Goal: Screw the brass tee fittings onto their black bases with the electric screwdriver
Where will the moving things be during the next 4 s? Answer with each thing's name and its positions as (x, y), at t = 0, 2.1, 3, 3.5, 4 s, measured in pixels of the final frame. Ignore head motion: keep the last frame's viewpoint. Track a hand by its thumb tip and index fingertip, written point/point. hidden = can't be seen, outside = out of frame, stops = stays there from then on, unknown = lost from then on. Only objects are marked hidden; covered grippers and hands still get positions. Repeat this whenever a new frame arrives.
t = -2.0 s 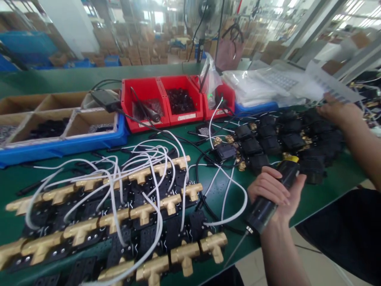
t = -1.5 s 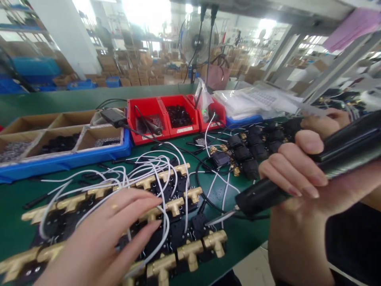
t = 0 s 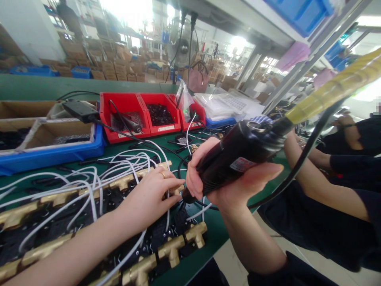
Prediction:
black electric screwdriver: (229, 161) (197, 175) (194, 176) (188, 178) hidden
left hand: (181, 192)/(182, 197) (171, 186)/(173, 195) (171, 185)/(173, 196) (170, 187)/(169, 201) (169, 190)/(169, 201)

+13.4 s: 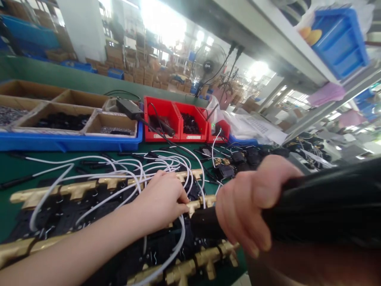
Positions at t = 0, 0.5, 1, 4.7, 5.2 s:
left hand: (187, 205)/(188, 214) (163, 220)/(170, 231) (163, 213)/(167, 225) (165, 210)/(162, 221) unknown

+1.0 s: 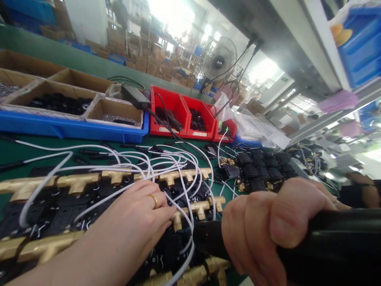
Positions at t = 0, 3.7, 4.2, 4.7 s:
left hand: (169, 213)/(173, 225) (171, 209)/(167, 220) unknown

